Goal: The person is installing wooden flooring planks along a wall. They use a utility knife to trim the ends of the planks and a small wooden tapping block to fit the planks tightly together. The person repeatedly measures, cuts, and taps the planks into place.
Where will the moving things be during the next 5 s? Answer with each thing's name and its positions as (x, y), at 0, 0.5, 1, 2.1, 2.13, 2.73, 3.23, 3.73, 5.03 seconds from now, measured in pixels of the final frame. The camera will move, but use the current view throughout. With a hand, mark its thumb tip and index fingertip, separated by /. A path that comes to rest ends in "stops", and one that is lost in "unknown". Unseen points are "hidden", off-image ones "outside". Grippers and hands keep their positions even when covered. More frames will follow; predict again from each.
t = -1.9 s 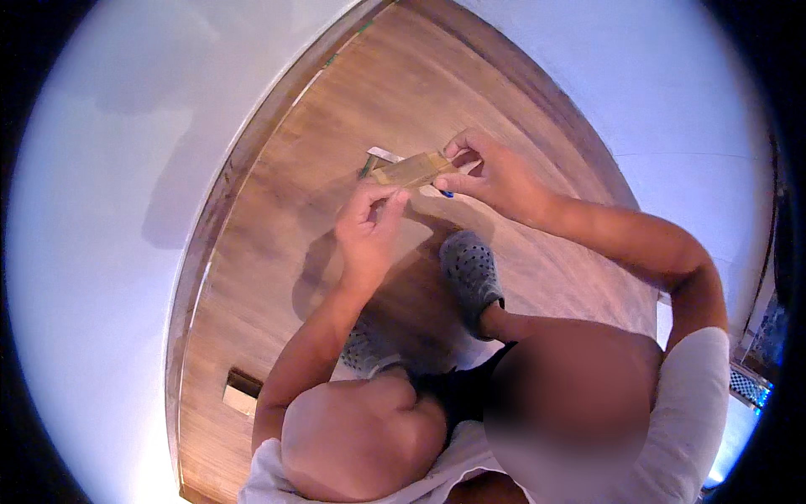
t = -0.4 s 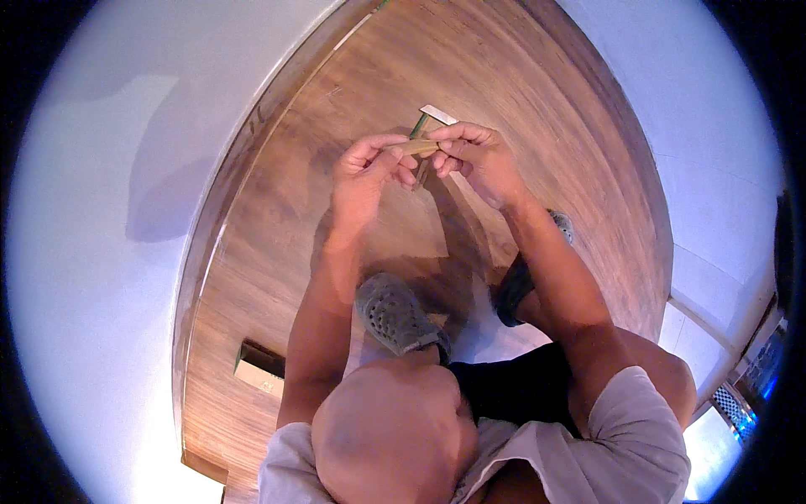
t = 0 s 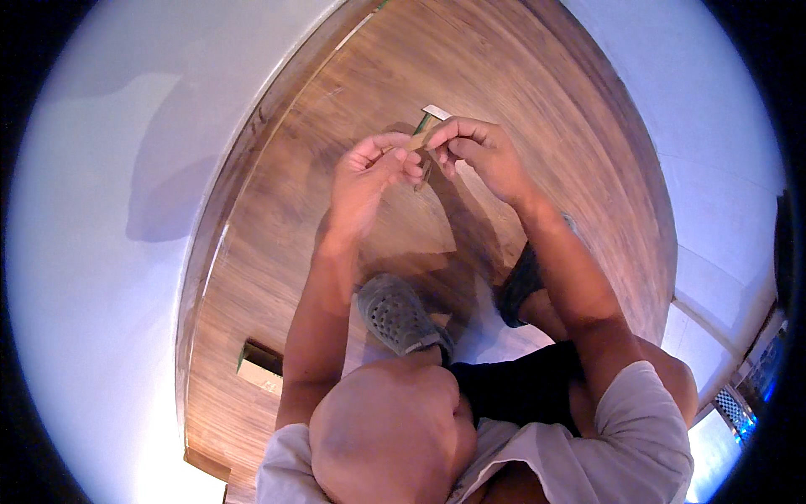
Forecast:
short folded cardboard strip: (418, 141) (416, 107) (362, 40) (358, 36) (355, 37) (381, 59) (405, 88) (401, 101) (425, 118)
left hand: (399, 149)/(407, 138) (390, 116)/(392, 112) (381, 82)/(373, 54) (381, 81)/(361, 53) (380, 80)/(361, 52) (372, 72)/(361, 55) (392, 102)/(395, 93) (383, 108)/(388, 98) (410, 124)/(411, 125)
right hand: (446, 140)/(430, 141) (429, 100)/(422, 105) (376, 32)/(380, 34) (370, 35)/(374, 24) (368, 34)/(373, 24) (398, 51)/(399, 48) (420, 83)/(412, 79) (419, 90)/(411, 91) (431, 121)/(421, 117)

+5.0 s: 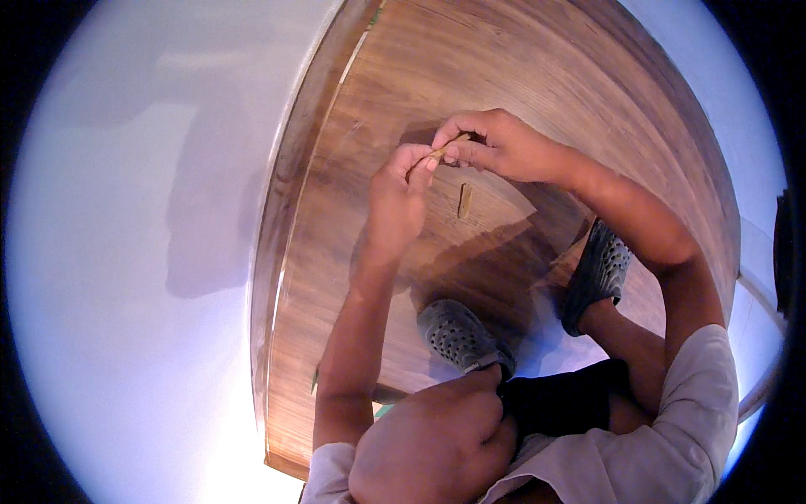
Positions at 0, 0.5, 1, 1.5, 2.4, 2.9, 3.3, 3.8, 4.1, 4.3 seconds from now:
short folded cardboard strip: (446, 147) (418, 105) (381, 69) (358, 65) (357, 55) (353, 61) (353, 66) (346, 78) (343, 82) (342, 88)
left hand: (432, 157)/(434, 155) (407, 116)/(410, 115) (368, 86)/(372, 88) (390, 105)/(367, 81) (391, 101)/(362, 75) (394, 108)/(367, 80) (393, 106)/(359, 84) (390, 103)/(357, 83) (391, 123)/(364, 99) (384, 120)/(352, 97)
right hand: (452, 153)/(441, 148) (429, 92)/(425, 96) (392, 53)/(390, 63) (372, 50)/(371, 54) (376, 73)/(369, 56) (379, 77)/(367, 60) (380, 79)/(363, 60) (380, 86)/(359, 70) (376, 94)/(351, 81) (372, 96)/(347, 83)

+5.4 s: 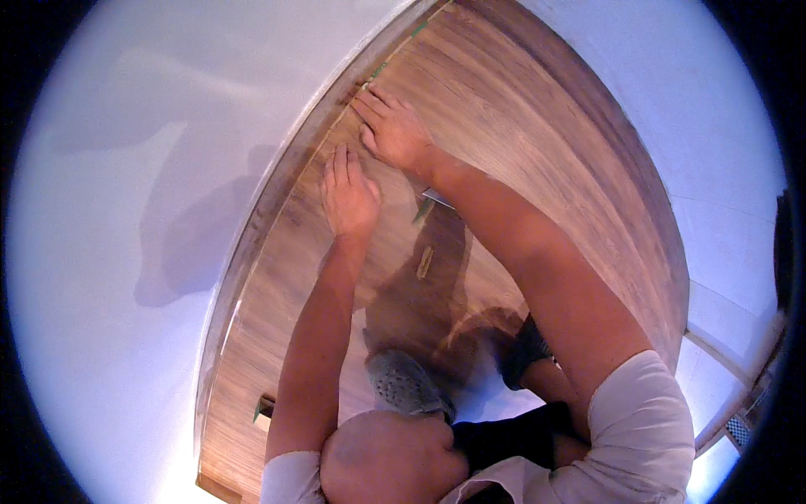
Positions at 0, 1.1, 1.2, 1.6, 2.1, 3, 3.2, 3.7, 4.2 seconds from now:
blue utility knife: (446, 202) (446, 202) (452, 209) (466, 229) (508, 209) (545, 192) (540, 176) (525, 66) (482, 26)
left hand: (364, 177)/(351, 151) (364, 176)/(353, 149) (364, 176)/(355, 151) (363, 176)/(356, 154) (352, 361)/(339, 341) (344, 383)/(344, 380) (340, 370)/(336, 364) (328, 348)/(330, 341) (332, 352)/(336, 343)
right hand: (365, 129)/(356, 101) (365, 139)/(355, 116) (391, 150)/(385, 128) (482, 224)/(481, 197) (526, 209)/(522, 186) (529, 191)/(531, 189) (521, 181)/(520, 175) (475, 71)/(465, 85) (440, 39)/(439, 50)

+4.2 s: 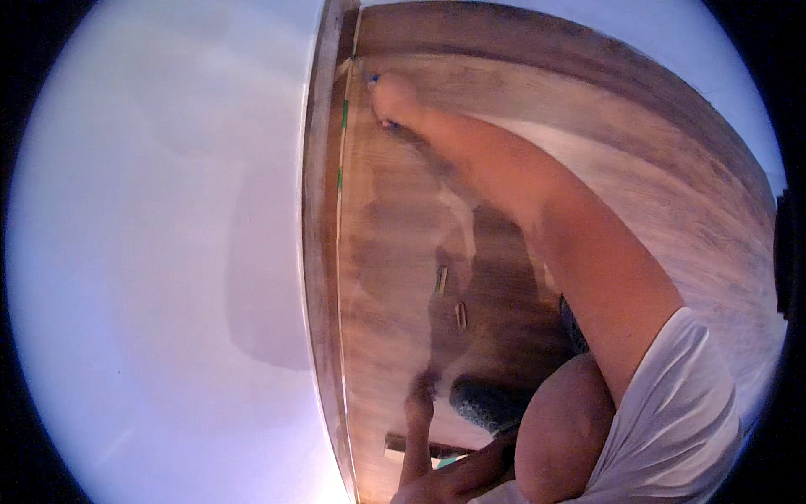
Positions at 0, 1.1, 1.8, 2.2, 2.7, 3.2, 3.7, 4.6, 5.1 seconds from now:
blue utility knife: (374, 82) (418, 175) stops
long cardboard strip with green tape: (341, 146) (341, 146) (347, 152) (345, 151) (480, 108) (482, 289) (466, 279) (476, 305) (432, 345)
left hand: (428, 386)/(430, 377) (429, 383)/(429, 377) (431, 390)/(430, 378) (429, 390)/(431, 381) (422, 377)/(428, 374) (475, 322)/(487, 307) (480, 329)/(479, 322) (472, 329)/(487, 328) (443, 383)/(447, 383)
right hand: (369, 98)/(378, 104) (401, 144)/(422, 145) (357, 68)/(356, 79) (380, 66)/(385, 74) (568, 40)/(570, 55) (533, 190)/(533, 189) (482, 266)/(483, 221) (487, 312)/(483, 311) (472, 282)/(447, 281)

